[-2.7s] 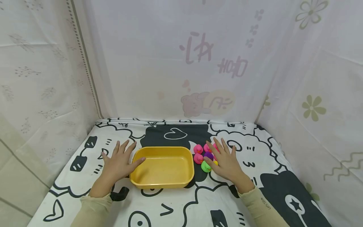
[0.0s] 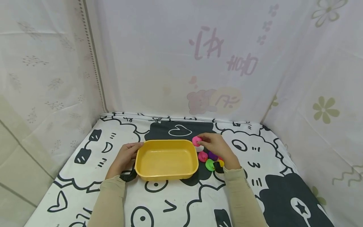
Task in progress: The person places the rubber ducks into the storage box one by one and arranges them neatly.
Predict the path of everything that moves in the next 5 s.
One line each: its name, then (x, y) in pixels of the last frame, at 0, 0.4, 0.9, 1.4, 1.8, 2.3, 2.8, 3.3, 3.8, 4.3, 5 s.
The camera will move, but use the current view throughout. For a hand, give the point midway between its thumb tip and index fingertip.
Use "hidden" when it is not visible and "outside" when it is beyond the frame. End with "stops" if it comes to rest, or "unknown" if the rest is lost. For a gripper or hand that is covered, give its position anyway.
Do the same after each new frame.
pink rubber duck: (197, 141) (181, 144) (156, 147) (152, 156) stops
right hand: (192, 142) (177, 143) (151, 146) (147, 153) (147, 154) (146, 155) (145, 154) (145, 154) (144, 154) (144, 154) (152, 148)

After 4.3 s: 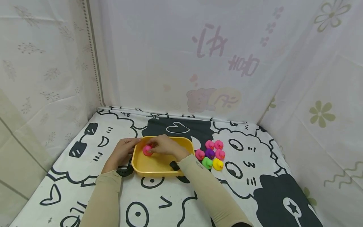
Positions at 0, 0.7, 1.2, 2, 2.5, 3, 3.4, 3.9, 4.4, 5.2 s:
pink rubber duck: (210, 145) (210, 145) (210, 145) (210, 144) (209, 144) (210, 144) (210, 143) (206, 139) (194, 136) (160, 144)
right hand: (142, 150) (150, 145) (183, 138) (206, 145) (207, 145) (207, 144) (207, 143) (202, 140) (191, 139) (155, 145)

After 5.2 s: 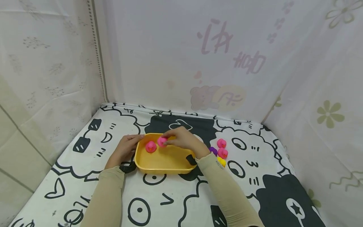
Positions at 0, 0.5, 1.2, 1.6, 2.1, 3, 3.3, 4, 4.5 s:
right hand: (158, 143) (156, 147) (156, 148) (156, 148) (156, 147) (165, 143) (171, 142) (194, 138) (213, 137)

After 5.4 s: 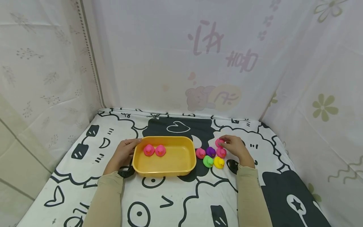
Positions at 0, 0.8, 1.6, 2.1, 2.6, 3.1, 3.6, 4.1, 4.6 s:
pink rubber duck: (220, 143) (219, 143) (218, 141) (208, 139) (191, 139) (177, 145) (173, 150) stops
right hand: (215, 142) (217, 142) (214, 141) (205, 139) (188, 139) (173, 145) (168, 149) stops

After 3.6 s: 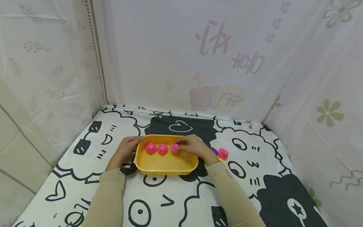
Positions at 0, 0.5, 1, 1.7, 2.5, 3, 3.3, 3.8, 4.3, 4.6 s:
right hand: (170, 148) (169, 150) (170, 150) (170, 150) (170, 150) (173, 149) (176, 149) (184, 147) (196, 147) (198, 152)

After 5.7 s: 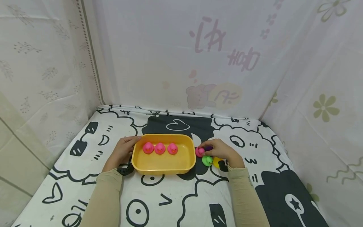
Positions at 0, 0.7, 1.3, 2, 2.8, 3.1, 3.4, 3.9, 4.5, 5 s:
pink rubber duck: (200, 152) (199, 151) (199, 149) (198, 141) (182, 149) stops
right hand: (196, 152) (196, 151) (195, 149) (196, 140) (176, 148) (176, 150) (176, 150) stops

